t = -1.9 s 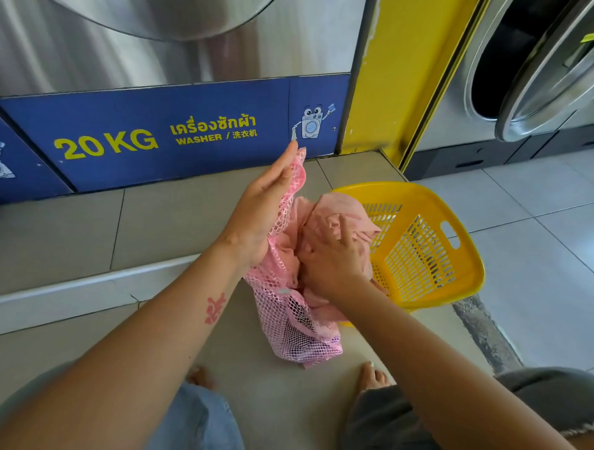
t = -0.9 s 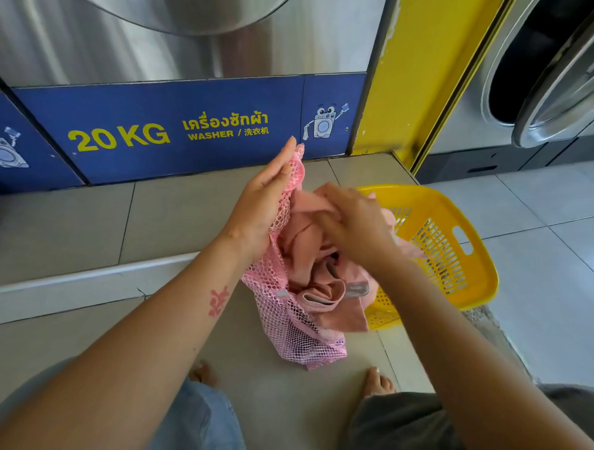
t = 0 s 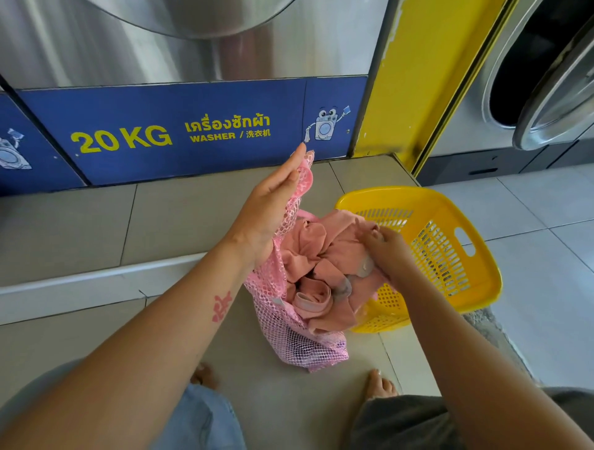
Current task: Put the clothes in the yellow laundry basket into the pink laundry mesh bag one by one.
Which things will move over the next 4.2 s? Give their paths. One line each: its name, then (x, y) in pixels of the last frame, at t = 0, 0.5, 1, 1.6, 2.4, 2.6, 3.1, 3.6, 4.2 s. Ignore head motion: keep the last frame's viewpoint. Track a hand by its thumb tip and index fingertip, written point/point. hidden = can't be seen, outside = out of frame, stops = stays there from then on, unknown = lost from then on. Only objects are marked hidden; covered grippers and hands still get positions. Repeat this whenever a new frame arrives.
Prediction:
pink mesh laundry bag: (288, 317) (291, 315) (289, 312) (292, 314) (267, 316) (263, 302) (261, 297) (257, 296) (236, 289)
salmon pink garment: (329, 269) (303, 250) (304, 266) (302, 271) stops
purple and white striped cloth: hidden (350, 255) (349, 261) (348, 267) (288, 261) (283, 256) (275, 229) (282, 256) (276, 269)
left hand: (301, 174)/(306, 151) (293, 168)/(297, 145) (294, 165)/(299, 140) (297, 176)/(303, 150) (274, 179)/(280, 154) (266, 179)/(271, 153) (239, 177)/(243, 153) (244, 170)/(251, 143) (221, 151)/(227, 118)
right hand: (361, 231)/(363, 243) (280, 269)/(287, 267) (305, 239)/(312, 231) (353, 244)/(349, 251) (272, 310)/(251, 263) (262, 288)/(252, 256) (280, 239)/(284, 223) (279, 298)/(266, 278) (262, 266)/(269, 253)

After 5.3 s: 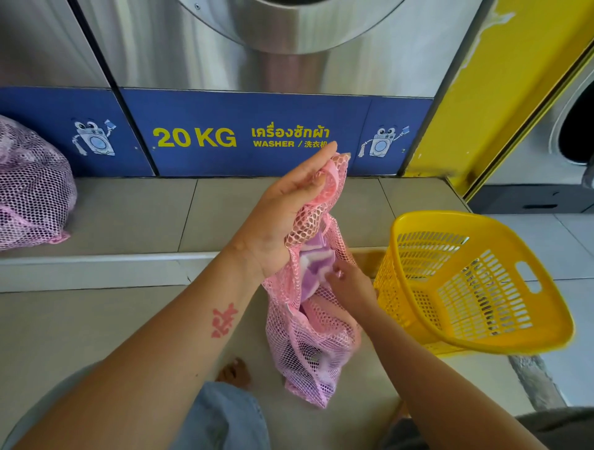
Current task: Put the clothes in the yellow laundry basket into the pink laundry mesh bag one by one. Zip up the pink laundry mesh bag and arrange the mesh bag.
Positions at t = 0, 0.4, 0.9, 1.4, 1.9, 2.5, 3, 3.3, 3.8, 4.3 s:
pink mesh laundry bag: (308, 306) (309, 307) (310, 297) (316, 305) (310, 299) (307, 318) (307, 312) (296, 297) (309, 302) (304, 305)
purple and white striped cloth: (316, 264) (316, 286) (318, 331) stops
left hand: (330, 183)/(337, 153) (337, 181)/(345, 152) (318, 171)/(325, 141) (331, 191)/(345, 159) (303, 312)/(320, 308) (327, 230)/(326, 242) (316, 202)/(316, 217) (270, 168)/(276, 179) (326, 180)/(331, 190) (326, 182)/(330, 189)
right hand: (327, 270)/(327, 268) (297, 287)/(284, 266) (349, 277)/(334, 239) (322, 226)/(330, 207) (356, 214)/(343, 212) (331, 239)/(329, 238) (338, 237)/(338, 242) (347, 278)/(344, 278) (317, 272)/(325, 278) (307, 267)/(320, 280)

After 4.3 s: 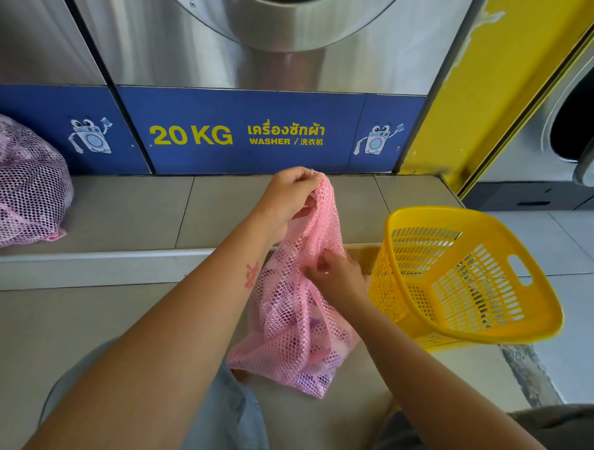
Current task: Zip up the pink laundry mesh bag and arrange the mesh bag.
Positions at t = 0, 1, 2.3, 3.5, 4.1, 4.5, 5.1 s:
pink mesh laundry bag: (299, 297) (293, 300) (284, 304) (290, 297) (311, 321) (301, 309) (292, 187)
left hand: (320, 176)/(324, 183) (322, 240)/(315, 257) (228, 271)/(225, 274) (266, 263)/(249, 265) (271, 283)/(273, 285) (265, 255)/(269, 252) (244, 112)/(244, 110)
right hand: (302, 261)/(315, 273) (334, 223)/(331, 240) (317, 272)/(323, 258) (301, 232)/(300, 236) (327, 266)/(324, 264) (326, 258)/(327, 262) (332, 106)/(354, 108)

